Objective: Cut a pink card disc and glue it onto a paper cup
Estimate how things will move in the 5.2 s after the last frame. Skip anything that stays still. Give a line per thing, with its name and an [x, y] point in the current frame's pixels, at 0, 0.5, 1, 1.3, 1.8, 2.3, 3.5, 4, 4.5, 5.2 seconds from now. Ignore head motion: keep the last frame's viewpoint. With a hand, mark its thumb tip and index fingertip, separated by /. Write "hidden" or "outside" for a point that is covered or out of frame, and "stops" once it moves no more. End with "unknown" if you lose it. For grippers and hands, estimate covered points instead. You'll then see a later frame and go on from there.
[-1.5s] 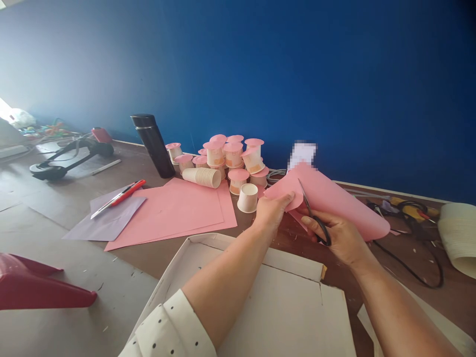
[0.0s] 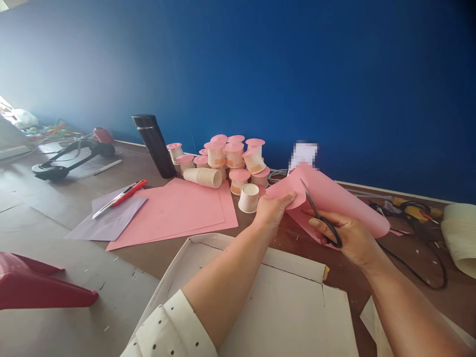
black-handled scissors: [321, 219] [320, 219] [320, 219] [315, 219] [310, 220] [317, 223] hidden [444, 228] [395, 210] [314, 232]
pink card sheet: [334, 199] [332, 198] [330, 197] [332, 200] [320, 199] [323, 200] [318, 215] [360, 195] [322, 221] [328, 212]
left hand: [298, 190]/[292, 192] [298, 190]/[291, 189] [294, 188]/[290, 188] [286, 182]/[292, 187] [297, 188]/[294, 196] [296, 191]/[292, 192] [296, 195]/[305, 195] [298, 193]/[291, 191] [290, 193]/[284, 192] [285, 190]/[282, 191]
right hand: [307, 220]/[299, 212] [307, 218]/[301, 220] [307, 218]/[300, 215] [297, 215]/[302, 227] [293, 217]/[301, 231] [302, 224]/[298, 222] unknown

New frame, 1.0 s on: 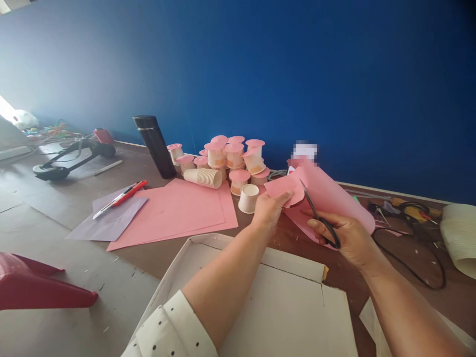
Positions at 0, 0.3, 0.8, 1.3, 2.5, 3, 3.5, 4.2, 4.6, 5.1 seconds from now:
black-handled scissors: [319, 219] [314, 219] [310, 220] [317, 223] hidden [441, 228] [393, 211] [313, 233] stops
pink card sheet: [329, 197] [331, 200] [319, 200] [322, 200] [317, 215] [359, 196] [321, 222] [327, 213] stops
left hand: [294, 188]/[289, 189] [286, 183]/[292, 188] [296, 189]/[293, 197] [295, 192]/[292, 193] [295, 195]/[304, 196] [298, 193]/[291, 192] [290, 194]/[284, 193] [285, 191]/[282, 192] [284, 191]/[283, 192] [292, 192]/[287, 192]
right hand: [306, 219]/[299, 215] [297, 216]/[301, 227] [293, 217]/[301, 232] [301, 224]/[298, 222] unknown

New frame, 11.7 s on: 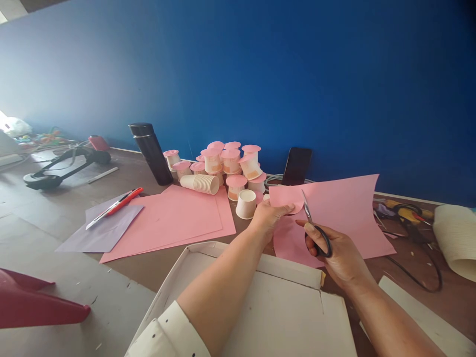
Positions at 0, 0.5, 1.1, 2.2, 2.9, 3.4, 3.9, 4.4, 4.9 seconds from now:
left hand: [300, 203]/[291, 200] [298, 203]/[290, 201] [296, 203]/[288, 202] [295, 204]/[288, 203] [300, 202]/[287, 213] [297, 201]/[290, 205] [298, 206]/[289, 210] stops

